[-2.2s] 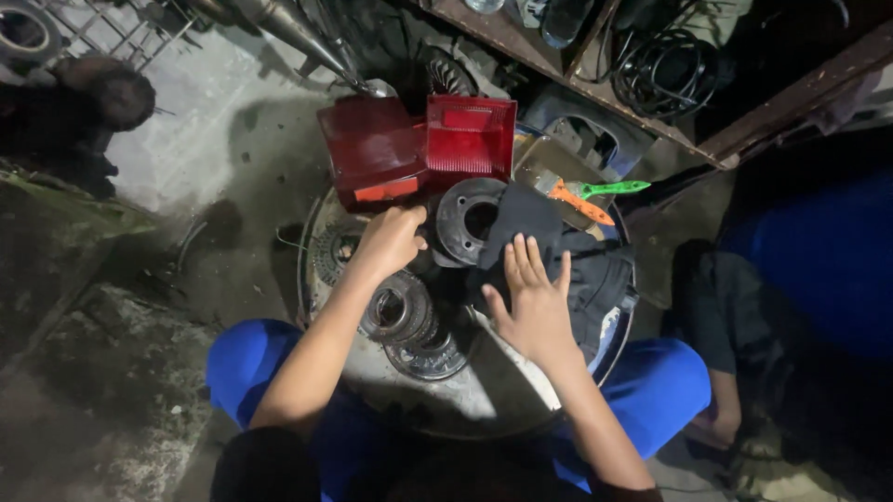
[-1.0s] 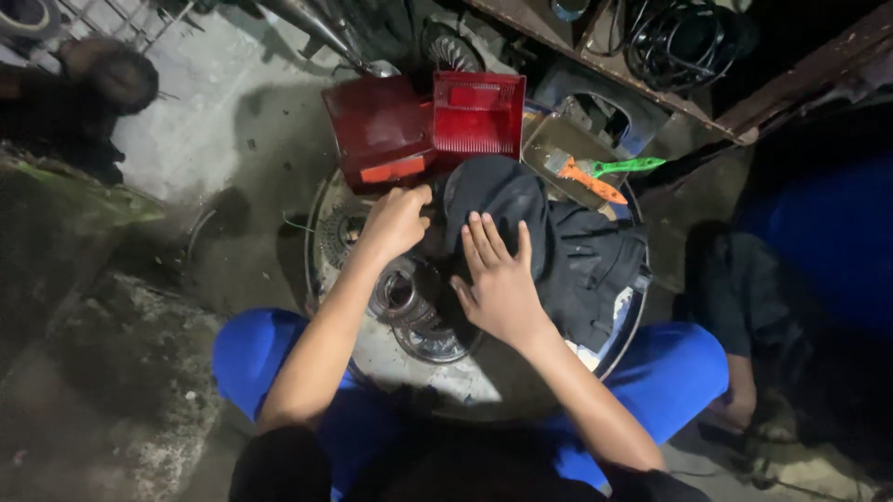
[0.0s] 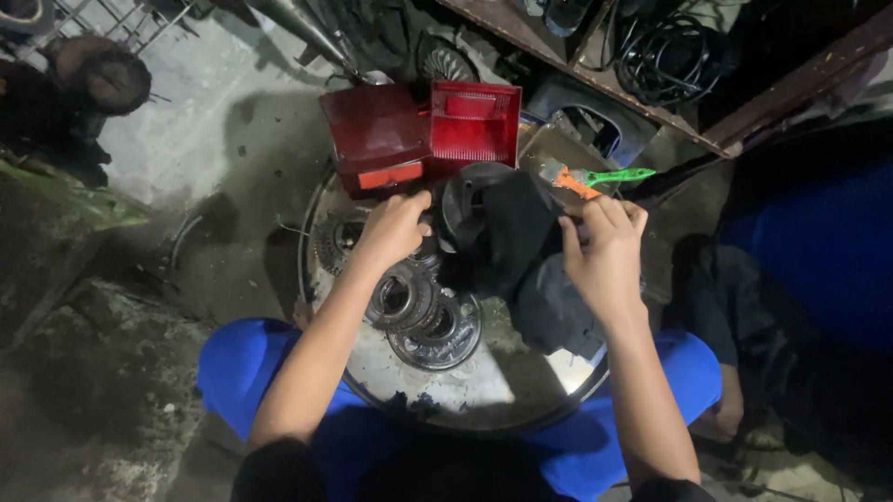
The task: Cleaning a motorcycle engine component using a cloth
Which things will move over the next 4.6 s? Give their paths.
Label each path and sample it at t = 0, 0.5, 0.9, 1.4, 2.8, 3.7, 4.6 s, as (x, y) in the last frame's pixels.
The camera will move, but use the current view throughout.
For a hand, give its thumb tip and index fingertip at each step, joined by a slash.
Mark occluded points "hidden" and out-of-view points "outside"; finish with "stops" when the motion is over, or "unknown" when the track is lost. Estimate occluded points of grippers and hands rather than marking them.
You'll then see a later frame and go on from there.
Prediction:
dark grey cloth: (550, 257) (539, 259) (540, 277) (543, 274) (538, 259) (532, 256) (528, 255)
left hand: (424, 231)/(428, 210) (420, 228)/(430, 203) (417, 226)/(431, 202) (414, 224)/(432, 203) (421, 226)/(431, 204) (409, 219)/(420, 209) (419, 219)/(427, 205)
right hand: (563, 221)/(569, 217) (518, 202)/(529, 202) (485, 229)/(491, 212) (460, 263)/(455, 237) (507, 249)/(522, 210) (438, 258)/(447, 212) (455, 212)/(484, 170)

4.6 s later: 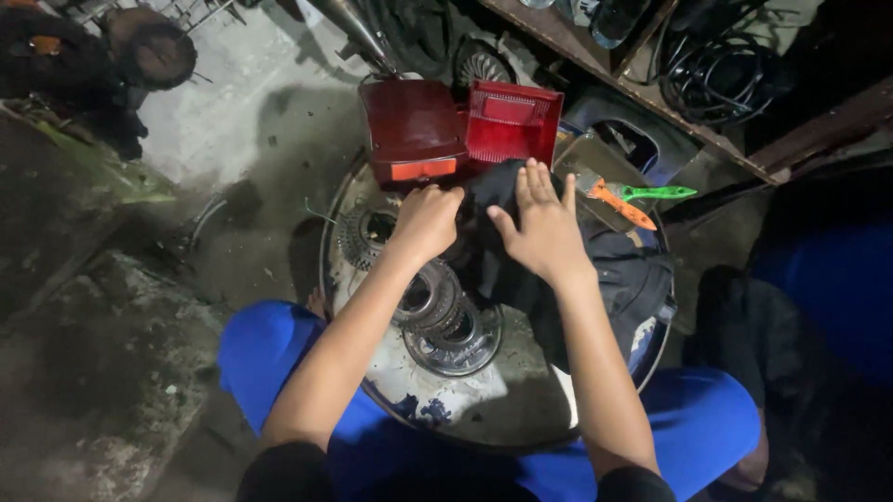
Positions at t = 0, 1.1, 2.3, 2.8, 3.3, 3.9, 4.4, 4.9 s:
dark grey cloth: (561, 262) (566, 264) (571, 264) (584, 263) (581, 260) (585, 260) (587, 265) (577, 271)
right hand: (488, 211)/(520, 171) (516, 213)/(538, 176) (510, 205)/(537, 171) (515, 263)/(536, 217) (480, 293)/(500, 235) (497, 300)/(534, 239) (516, 295)/(546, 240) (524, 299)/(525, 248)

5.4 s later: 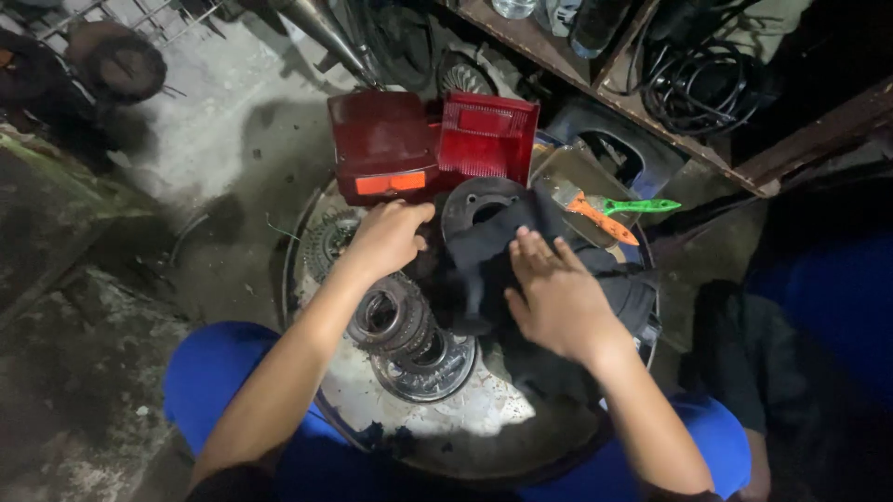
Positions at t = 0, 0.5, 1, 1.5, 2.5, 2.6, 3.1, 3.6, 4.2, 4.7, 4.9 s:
dark grey cloth: (550, 290) (547, 291) (539, 284) (529, 283) (534, 282) (535, 282) (535, 282) (533, 284) (531, 287) (530, 282) (530, 280)
left hand: (420, 245)/(431, 222) (418, 245)/(430, 222) (415, 241)/(430, 218) (416, 238)/(436, 210) (411, 235)/(431, 215) (410, 234)/(434, 217) (405, 233)/(429, 213) (411, 238)/(425, 219) (407, 241)/(428, 222) (413, 236)/(430, 215) (405, 233)/(430, 219)
right hand: (505, 298)/(515, 247) (482, 279)/(518, 228) (462, 324)/(487, 259) (470, 258)/(508, 203) (438, 230)/(471, 188) (431, 229)/(469, 186) (424, 221)/(458, 183) (453, 213)/(484, 180) (457, 232)/(496, 185) (448, 228)/(473, 186) (433, 246)/(452, 196)

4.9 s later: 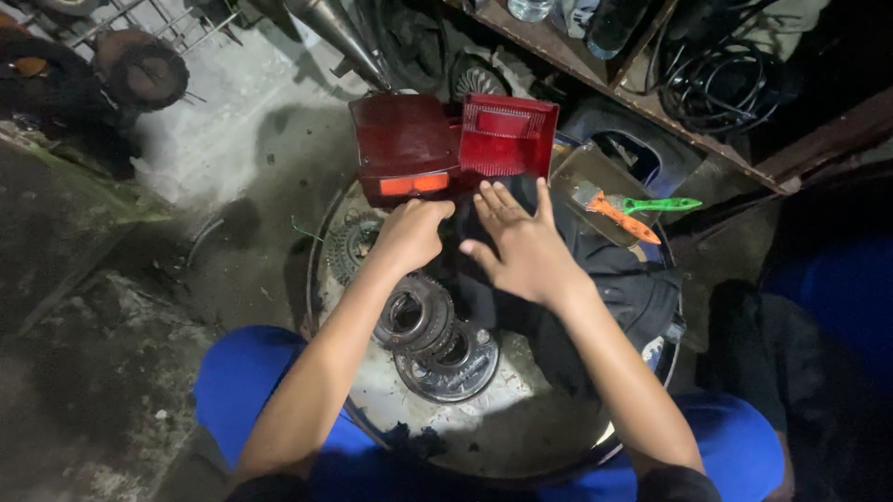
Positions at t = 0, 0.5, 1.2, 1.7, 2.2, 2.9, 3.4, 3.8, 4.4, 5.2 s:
right hand: (461, 246)/(477, 197) (467, 223)/(491, 181) (483, 233)/(494, 194) (456, 238)/(481, 194) (478, 241)/(493, 194) (483, 236)/(491, 196) (467, 247)/(485, 203) (473, 254)/(482, 207) (481, 263)/(485, 209) (480, 257)/(489, 208)

